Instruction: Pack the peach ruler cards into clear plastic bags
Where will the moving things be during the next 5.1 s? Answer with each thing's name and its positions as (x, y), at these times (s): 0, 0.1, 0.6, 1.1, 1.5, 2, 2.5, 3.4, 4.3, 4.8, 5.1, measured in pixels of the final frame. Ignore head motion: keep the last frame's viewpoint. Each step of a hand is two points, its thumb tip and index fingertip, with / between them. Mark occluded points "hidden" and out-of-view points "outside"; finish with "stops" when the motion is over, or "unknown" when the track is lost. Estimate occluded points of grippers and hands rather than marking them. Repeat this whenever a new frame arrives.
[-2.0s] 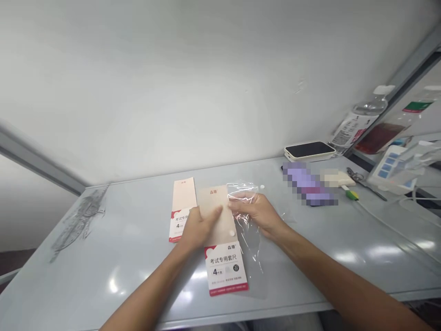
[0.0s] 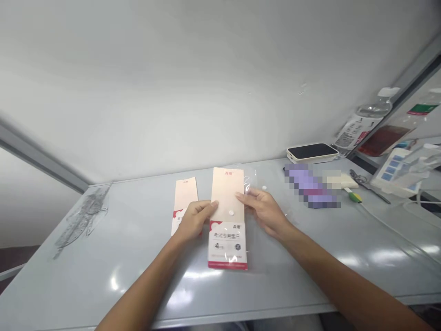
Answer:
peach ruler card: (228, 217) (232, 220) (232, 209) (231, 210) (235, 206) (233, 213) (232, 215) (227, 212) (229, 216) stops
clear plastic bag: (237, 220) (238, 218) (235, 208) (232, 208) (235, 204) (235, 211) (233, 213) (227, 212) (230, 216) stops
left hand: (219, 203)/(215, 221) (222, 208)/(215, 224) (219, 205)/(208, 217) (221, 210)/(216, 221) (222, 209)/(221, 219) (225, 211)/(226, 216) (224, 211)/(226, 221) (210, 202)/(199, 211) (195, 207)/(178, 206) (190, 200)/(177, 194) (189, 190)/(178, 189)
right hand: (238, 195)/(234, 197) (239, 193)/(236, 195) (232, 203)/(229, 204) (228, 210)/(229, 207) (228, 210)/(229, 208) (230, 208)/(230, 208) (232, 208)/(231, 213) (232, 209)/(232, 207) (250, 203)/(252, 191) (257, 203)/(257, 190) (252, 190)/(264, 181)

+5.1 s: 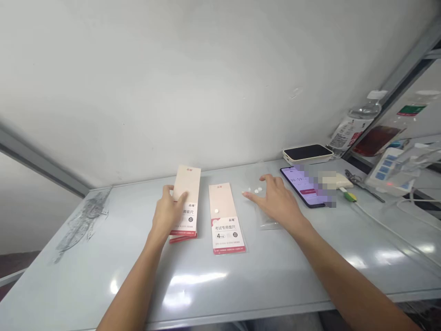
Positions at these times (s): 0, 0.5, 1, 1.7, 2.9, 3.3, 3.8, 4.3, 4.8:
peach ruler card: (185, 200) (213, 217) (216, 215) (210, 206) (213, 210) (216, 209) (215, 210) (213, 205) (199, 195)
clear plastic bag: (260, 195) (243, 200) (242, 224) (235, 226) (234, 216) (236, 215) (238, 217) (236, 215) (232, 219)
left hand: (188, 193)/(177, 192) (213, 209)/(223, 216) (220, 215)/(214, 206) (210, 203)/(202, 205) (210, 206)/(202, 189) (215, 205)/(200, 183) (215, 203)/(203, 184) (212, 200)/(201, 186) (196, 195)/(189, 198)
right hand: (250, 192)/(261, 182) (236, 200)/(242, 184) (225, 212)/(231, 217) (227, 211)/(229, 209) (224, 219)/(221, 215) (228, 208)/(226, 207) (227, 215)/(226, 211) (227, 215)/(228, 220) (222, 224)/(219, 223)

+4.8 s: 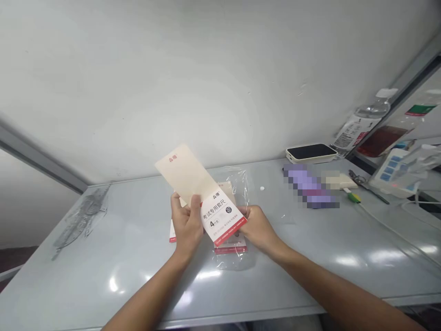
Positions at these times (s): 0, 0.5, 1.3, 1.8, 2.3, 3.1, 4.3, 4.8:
peach ruler card: (201, 193) (181, 189) (193, 190) (205, 193) (221, 218) (219, 216) (233, 218) (228, 207)
clear plastic bag: (236, 219) (238, 211) (236, 212) (239, 209) (242, 214) (241, 212) (241, 215) (231, 206)
left hand: (198, 194)/(190, 196) (211, 201)/(203, 199) (207, 196)/(210, 217) (218, 209)/(212, 224) (227, 232)/(227, 236) unknown
right hand: (224, 223)/(220, 221) (228, 206)/(222, 207) (231, 209)/(224, 207) (232, 206)/(224, 204) (232, 207)/(229, 208) (231, 204)/(229, 191) (236, 204)/(231, 202) (230, 208)/(226, 206)

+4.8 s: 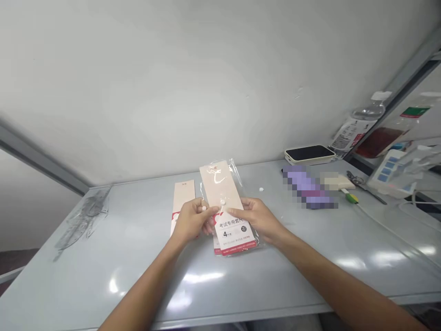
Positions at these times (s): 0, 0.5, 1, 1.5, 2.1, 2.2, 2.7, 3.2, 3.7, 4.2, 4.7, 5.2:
clear plastic bag: (231, 207) (229, 204) (230, 202) (229, 208) (224, 210) (222, 209) (224, 214) stops
peach ruler card: (181, 203) (181, 203) (181, 203) (181, 203) (181, 203) (181, 203) (181, 203) (184, 204) (184, 209) (188, 214) (185, 196) (201, 211)
clear plastic bag: (271, 198) (271, 198) (271, 198) (271, 198) (271, 198) (271, 198) (271, 198) (269, 199) (267, 199) (262, 200) (248, 201) (231, 209)
left hand: (219, 206)/(209, 215) (218, 207)/(213, 223) (219, 208)/(216, 218) (219, 206)/(222, 215) (217, 204)/(215, 215) (215, 204)/(212, 216) (210, 205)/(204, 214) (198, 209)/(191, 201) (200, 211)/(194, 198) (198, 213)/(188, 190) (199, 192)/(179, 179) (202, 198)/(196, 192)

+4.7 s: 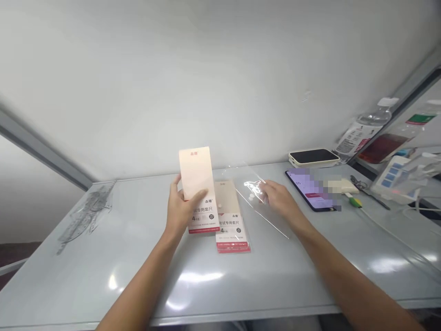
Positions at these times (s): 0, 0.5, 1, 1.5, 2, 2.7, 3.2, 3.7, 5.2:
peach ruler card: (199, 190) (213, 207) (224, 193) (224, 192) (224, 193) (205, 184) (193, 179) (197, 180) (223, 214)
clear plastic bag: (254, 200) (238, 208) (243, 219) (247, 215) (247, 203) (240, 214) (245, 213) (245, 211) (245, 209)
left hand: (205, 190)/(185, 177) (208, 196)/(201, 191) (215, 196)/(217, 197) (216, 197)/(217, 196) (215, 197)/(216, 197) (199, 191)/(197, 200) (187, 186)/(186, 199) (192, 189)/(190, 202) (214, 198)/(213, 192)
right hand: (262, 185)/(255, 187) (238, 206)/(240, 188) (235, 217)/(233, 210) (235, 210)/(229, 204) (239, 205)/(232, 204) (231, 214)/(229, 217) (231, 211)/(227, 214) (235, 211)/(227, 208) (233, 209)/(233, 190)

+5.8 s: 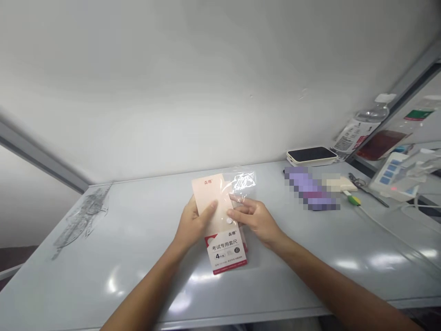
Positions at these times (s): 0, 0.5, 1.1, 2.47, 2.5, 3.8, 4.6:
peach ruler card: (218, 222) (220, 235) (219, 234) (222, 232) (222, 233) (216, 248) (211, 257)
clear plastic bag: (240, 215) (243, 232) (244, 232) (238, 235) (239, 236) (238, 245) (238, 256)
left hand: (217, 203)/(218, 197) (223, 211)/(227, 216) (221, 213)/(226, 219) (219, 203)/(223, 206) (218, 202)/(223, 205) (219, 211)/(223, 217) (221, 219)/(221, 232)
right hand: (229, 212)/(226, 196) (236, 202)/(230, 205) (236, 202)/(229, 202) (229, 211)/(227, 205) (229, 212)/(226, 205) (237, 201)/(234, 202) (235, 207)/(233, 210)

